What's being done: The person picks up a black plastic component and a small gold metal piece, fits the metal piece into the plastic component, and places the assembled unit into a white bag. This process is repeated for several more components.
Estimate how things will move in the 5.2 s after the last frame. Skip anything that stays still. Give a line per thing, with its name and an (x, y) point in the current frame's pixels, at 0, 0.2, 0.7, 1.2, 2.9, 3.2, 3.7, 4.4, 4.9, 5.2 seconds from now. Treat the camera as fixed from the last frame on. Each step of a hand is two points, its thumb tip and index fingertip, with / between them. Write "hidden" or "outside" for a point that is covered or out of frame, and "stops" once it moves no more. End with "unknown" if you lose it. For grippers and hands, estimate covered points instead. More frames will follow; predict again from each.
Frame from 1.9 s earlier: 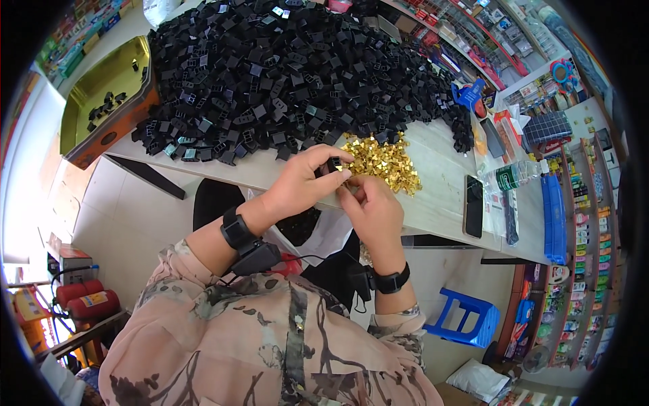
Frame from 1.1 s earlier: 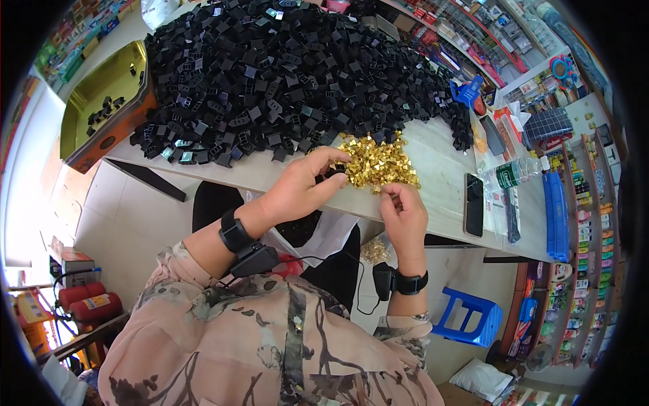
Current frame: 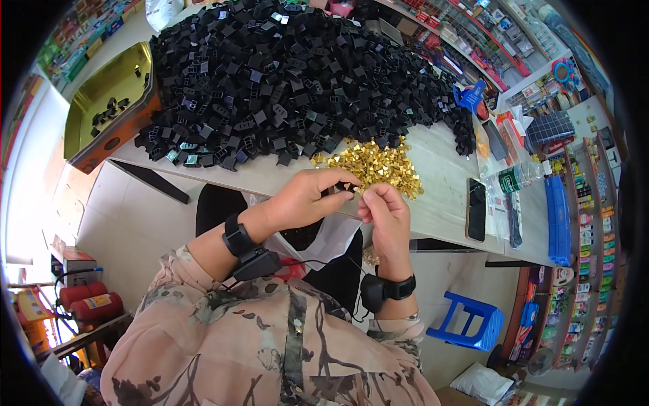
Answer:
black plastic component: (345, 187) (347, 190) (347, 193) (331, 148) hidden hidden hidden hidden hidden hidden
black plastic component: hidden hidden hidden hidden (335, 134) (354, 163) (359, 187) (363, 195) (342, 171) (347, 174)
left hand: (347, 198)/(355, 182) (344, 199)/(353, 183) (345, 202)/(356, 187) (336, 151)/(344, 148) (325, 141)/(323, 130) (345, 171)/(346, 154) (359, 195)/(366, 182) (356, 203)/(366, 188) (355, 185)/(360, 169) (357, 187)/(362, 168)
right hand: (367, 193)/(363, 192) (364, 193)/(361, 195) (359, 195)/(355, 196) (383, 197)/(384, 195) (393, 193)/(394, 189) (390, 194)/(389, 188) (378, 193)/(375, 189) (371, 200)/(369, 201) (387, 199)/(388, 197) (384, 195)/(388, 192)

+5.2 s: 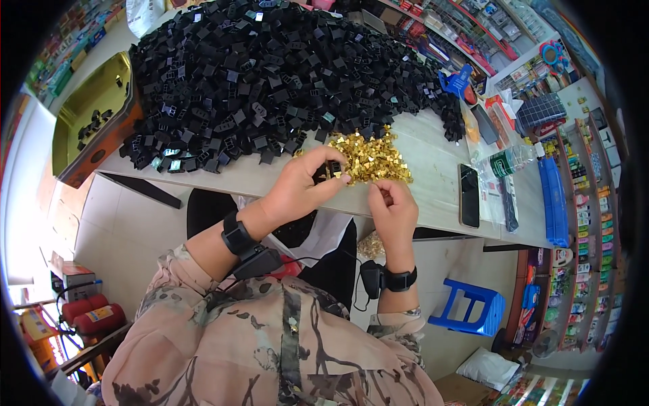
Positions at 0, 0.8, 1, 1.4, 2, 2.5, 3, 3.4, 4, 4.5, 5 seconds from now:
black plastic component: (333, 168) (345, 187) (346, 188) (344, 189) hidden hidden hidden hidden hidden hidden hidden
black plastic component: hidden hidden hidden hidden hidden (328, 122) (349, 165) (343, 161) (352, 173) (345, 180) (356, 191)
small gold metal piece: hidden hidden hidden hidden hidden hidden hidden hidden (392, 175) (357, 182) hidden
left hand: (343, 181)/(347, 161) (344, 197)/(355, 182) (345, 198)/(354, 182) (344, 196)/(356, 182) (323, 132)/(317, 130) (311, 132)/(315, 122) (342, 172)/(345, 162) (339, 158)/(352, 154) (349, 172)/(357, 169) (348, 188)/(355, 177) (354, 198)/(366, 186)
right hand: (372, 188)/(377, 184) (360, 189)/(358, 192) (359, 191)/(357, 194) (355, 191)/(353, 194) (385, 191)/(389, 187) (383, 189)/(389, 185) (382, 190)/(388, 187) (381, 189)/(386, 187) (392, 180)/(392, 176) (364, 189)/(361, 189) (366, 197)/(365, 198)

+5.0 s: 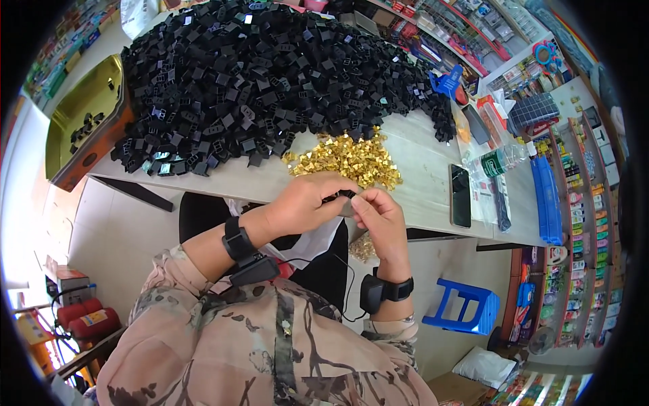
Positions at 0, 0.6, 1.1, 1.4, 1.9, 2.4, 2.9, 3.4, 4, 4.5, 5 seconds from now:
black plastic component: (346, 194) (336, 172) (338, 172) (343, 188) (345, 187) (343, 190) (345, 194) (345, 196) hidden hidden hidden
small gold metal piece: hidden hidden hidden hidden hidden (356, 186) (356, 193) (354, 200) hidden hidden hidden
left hand: (344, 200)/(356, 189) (341, 181)/(348, 168) (340, 180)/(347, 170) (343, 191)/(354, 184) (342, 195)/(355, 180) (342, 201)/(353, 182) (343, 201)/(353, 188) (340, 210)/(354, 200) (307, 246)/(317, 232) (274, 154)/(277, 148) (308, 182)/(316, 164)
right hand: (356, 200)/(355, 201) (378, 196)/(380, 193) (372, 193)/(377, 191) (364, 187)/(364, 185) (363, 186)/(362, 185) (363, 190)/(360, 191) (361, 196)/(358, 201) (364, 201)/(358, 201) (360, 192)/(368, 188) (369, 192)/(374, 190) (367, 193)/(369, 190)

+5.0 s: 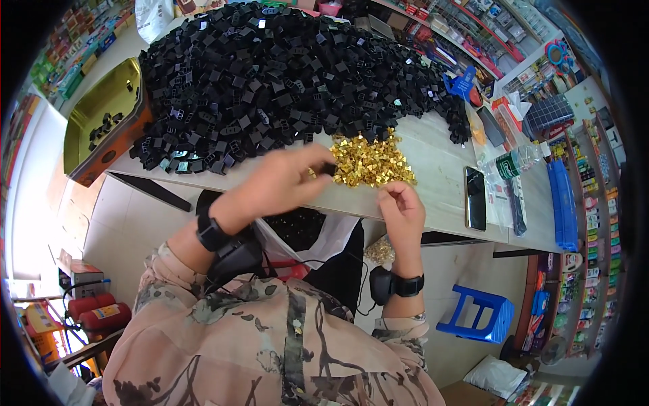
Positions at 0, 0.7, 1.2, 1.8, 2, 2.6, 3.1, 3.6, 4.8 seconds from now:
black plastic component: (328, 170) (352, 191) (354, 201) (337, 174) (341, 172) (348, 184) (355, 194) (347, 180) hidden
left hand: (322, 181)/(329, 163) (351, 200)/(358, 187) (346, 208)/(357, 196) (345, 187)/(350, 172) (346, 185)/(349, 171) (346, 191)/(357, 176) (346, 201)/(359, 187) (342, 179)/(355, 179) (326, 139)/(331, 131)
right hand: (381, 193)/(383, 190) (367, 198)/(367, 192) (362, 204)/(360, 206) (375, 192)/(382, 188) (377, 195)/(381, 191) (371, 190)/(369, 189) (362, 197)/(362, 199) (376, 190)/(373, 189) (374, 195)/(378, 186)

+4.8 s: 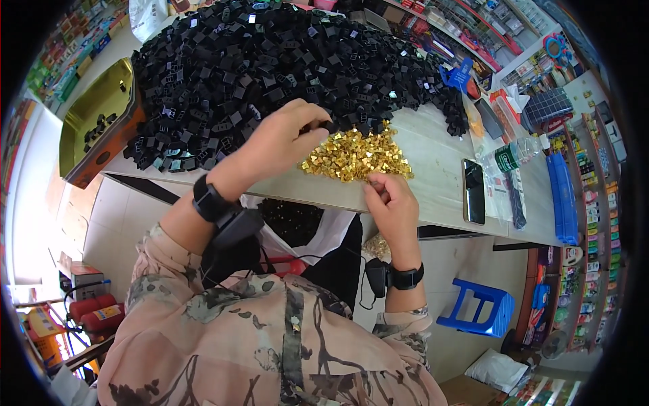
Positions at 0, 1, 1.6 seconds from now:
black plastic component: (327, 126) (352, 177) (347, 182)
left hand: (320, 133)/(324, 125) (348, 183)/(353, 173) (349, 188)/(356, 177)
right hand: (370, 188)/(374, 180) (382, 183)/(381, 181) (369, 186)/(366, 186)

